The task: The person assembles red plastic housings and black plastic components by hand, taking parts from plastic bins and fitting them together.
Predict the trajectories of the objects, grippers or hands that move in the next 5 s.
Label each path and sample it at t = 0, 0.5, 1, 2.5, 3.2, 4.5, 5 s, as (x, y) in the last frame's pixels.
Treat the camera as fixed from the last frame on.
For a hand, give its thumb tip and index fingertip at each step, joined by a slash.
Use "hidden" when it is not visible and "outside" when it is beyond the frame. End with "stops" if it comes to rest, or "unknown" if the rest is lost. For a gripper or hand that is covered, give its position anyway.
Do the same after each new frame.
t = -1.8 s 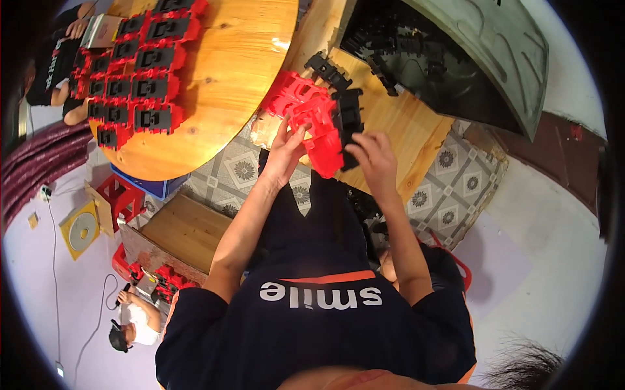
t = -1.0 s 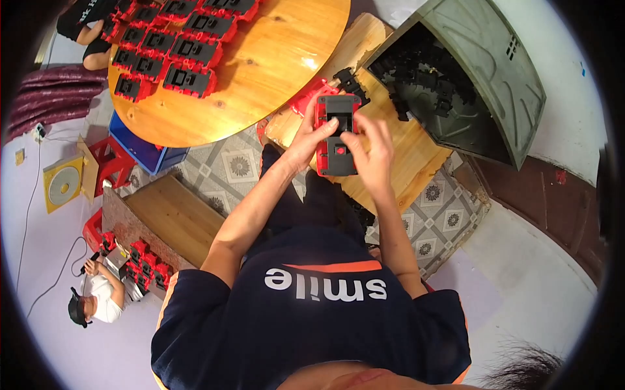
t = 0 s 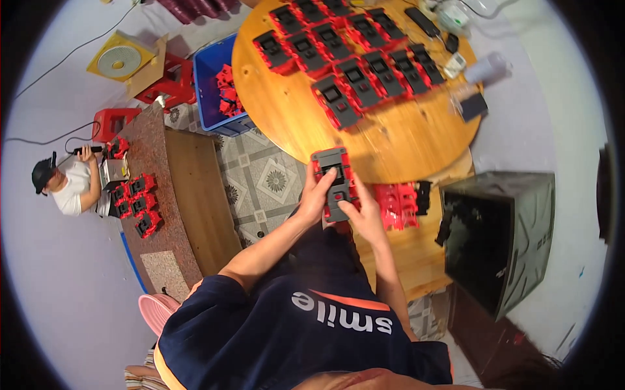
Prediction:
red plastic housing: (333, 185) (232, 35) (258, 23) stops
black plastic component: (335, 184) (231, 33) (259, 19) stops
red plastic housing: hidden hidden (392, 211) (369, 242) (396, 233) (313, 167) (285, 102)
black plastic component: (423, 198) (423, 198) (423, 198) (404, 248) (430, 250) (309, 168) (285, 97)
left hand: (334, 170)/(326, 156) (227, 25)/(222, 25) (242, 12)/(219, 12) (380, 230)/(376, 217) (404, 224)/(400, 204) (301, 152)/(296, 145) (281, 79)/(282, 82)
right hand: (341, 201)/(356, 172) (366, 203)/(371, 195) (383, 227)/(390, 229) (403, 254)/(406, 251) (425, 261)/(428, 261) (334, 198)/(347, 173) (357, 224)/(361, 218)

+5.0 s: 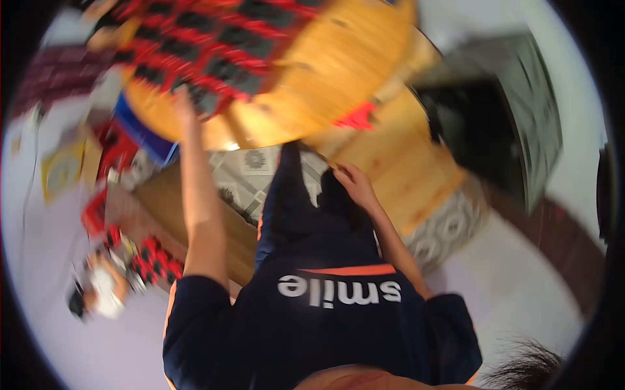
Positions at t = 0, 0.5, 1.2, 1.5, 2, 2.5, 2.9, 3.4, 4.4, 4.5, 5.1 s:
red plastic housing: hidden (372, 116) (413, 146) (393, 152) (380, 169) (402, 156) (409, 157) (384, 156) (343, 38) stops
black plastic component: hidden (441, 131) (441, 131) (437, 126) (421, 155) (427, 166) (418, 157) (387, 155) (346, 35) stops
red plastic housing: hidden hidden hidden hidden hidden hidden hidden hidden (357, 118) (363, 120) (394, 161)
left hand: (181, 87)/(186, 86) (359, 151)/(340, 128) (389, 151)/(370, 118) (382, 159)/(367, 133) (366, 162)/(356, 151) (392, 156)/(371, 129) (409, 161)/(385, 123) (385, 155)/(360, 121) (349, 125)/(337, 112) (348, 127)/(336, 111) (395, 157)/(380, 140)
right hand: (337, 174)/(338, 164) (432, 138)/(450, 141) (396, 178)/(399, 172) (436, 137)/(445, 137) (424, 156)/(428, 147) (422, 181)/(429, 176) (412, 173)/(421, 167) (397, 141)/(402, 121) (366, 142)/(368, 138) (373, 147)/(374, 142) (453, 128)/(460, 121)

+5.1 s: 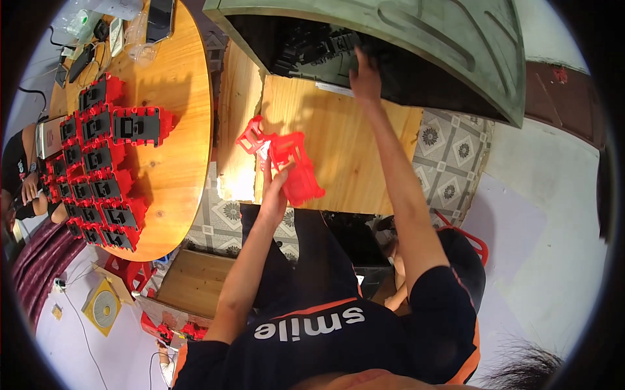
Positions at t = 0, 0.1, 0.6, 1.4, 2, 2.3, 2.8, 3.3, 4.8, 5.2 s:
red plastic housing: (296, 169) (295, 184) (290, 194) (276, 190) (274, 178) (264, 172) (256, 179) (204, 221) (229, 350) (229, 350)
black plastic component: hidden hidden (338, 131) (334, 137) (327, 135) (280, 167) (265, 173) (204, 215) (228, 350) (228, 350)
left hand: (285, 170)/(272, 155) (284, 184)/(272, 167) (281, 198)/(269, 183) (265, 203)/(251, 185) (254, 198)/(237, 174) (247, 207)/(220, 168) (242, 217)/(210, 178) (198, 250)/(189, 210) (219, 342)/(231, 346) (253, 220)/(231, 203)
right hand: (350, 70)/(350, 57) (343, 49)/(342, 32) (355, 130)/(357, 130) (334, 140)/(335, 130) (337, 145)/(342, 140) (277, 205)/(291, 198) (261, 211)/(273, 203) (213, 241)/(202, 236) (281, 236)/(285, 226) (363, 94)/(380, 82)

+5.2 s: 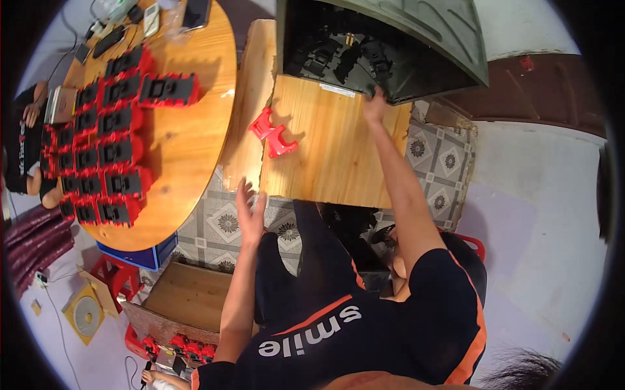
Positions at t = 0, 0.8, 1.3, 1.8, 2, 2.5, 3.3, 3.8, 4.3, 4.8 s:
red plastic housing: (272, 134) (288, 149) (295, 163) (258, 179) (224, 209) (175, 249) (226, 328) (235, 343) hidden hidden
black plastic component: (378, 76) (339, 131) (334, 131) (299, 162) (243, 193) (184, 233) (226, 318) (240, 338) hidden hidden
left hand: (264, 194)/(242, 179) (286, 160)/(272, 149) (274, 161)/(284, 155) (252, 188)/(232, 166) (224, 220)/(204, 188) (176, 264)/(161, 223) (224, 327)/(222, 323) (237, 350)/(238, 336) (184, 293)/(174, 298) (249, 204)/(245, 191)
right hand: (362, 95)/(377, 84) (353, 139)/(351, 133) (336, 128)/(330, 119) (310, 177)/(318, 167) (254, 219)/(265, 207) (193, 259)/(199, 253) (208, 312)/(192, 304) (240, 283)/(232, 272) (278, 275)/(280, 262) (346, 258)/(352, 252)

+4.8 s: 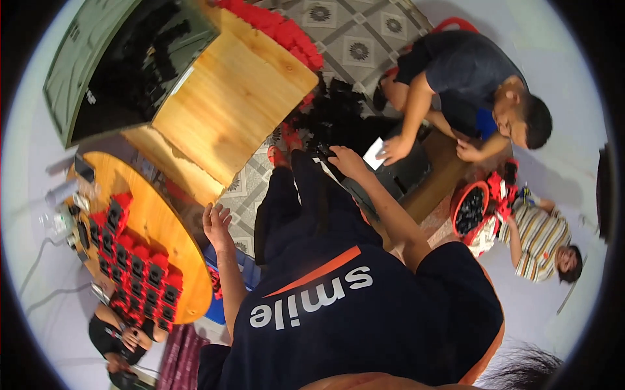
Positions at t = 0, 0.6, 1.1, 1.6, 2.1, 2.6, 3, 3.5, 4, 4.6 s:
short stack of red housings: hidden hidden hidden (226, 12) outside (234, 101) (182, 122) stops
large stack of red housings: hidden hidden hidden hidden hidden hidden hidden (252, 28) (248, 24) (281, 9)
left hand: (212, 211)/(208, 205) (222, 119)/(217, 112) (326, 49)/(316, 53) (238, 25)/(217, 39) (252, 12)/(238, 7) (255, 125)/(234, 123) (274, 59)/(247, 55) (252, 30)/(261, 42) (258, 31)/(255, 38) (307, 44)/(282, 57)
right hand: (330, 159)/(331, 149) (370, 131)/(375, 126) (334, 23)/(333, 20) (235, 4)/outside outside (260, 87)/(258, 79) (269, 30)/(266, 25) (235, 17)/(235, 11) (243, 13)/(242, 11) (296, 7)/outside

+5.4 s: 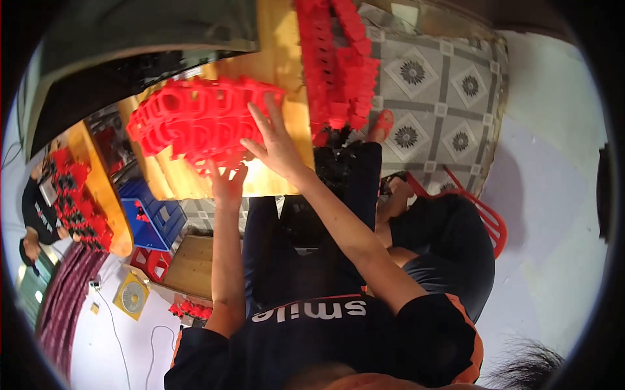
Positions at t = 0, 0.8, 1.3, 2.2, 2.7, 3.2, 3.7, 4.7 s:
stack of red housings: hidden (343, 87) (400, 115) (228, 102) (228, 102) (228, 102) hidden hidden
left hand: (208, 161)/(221, 154) (327, 117)/(332, 117) (362, 157)/(337, 148) (191, 175)/(180, 166) (175, 155)/(178, 140) (199, 161)/(202, 147) (280, 329)/(292, 320) outside
right hand: (243, 142)/(252, 103) (351, 85)/(351, 73) (436, 144)/(438, 141) (176, 181)/(179, 174) (186, 202)/(191, 194) (302, 309)/(305, 314) (280, 306)/(285, 311) (285, 313)/(289, 317)

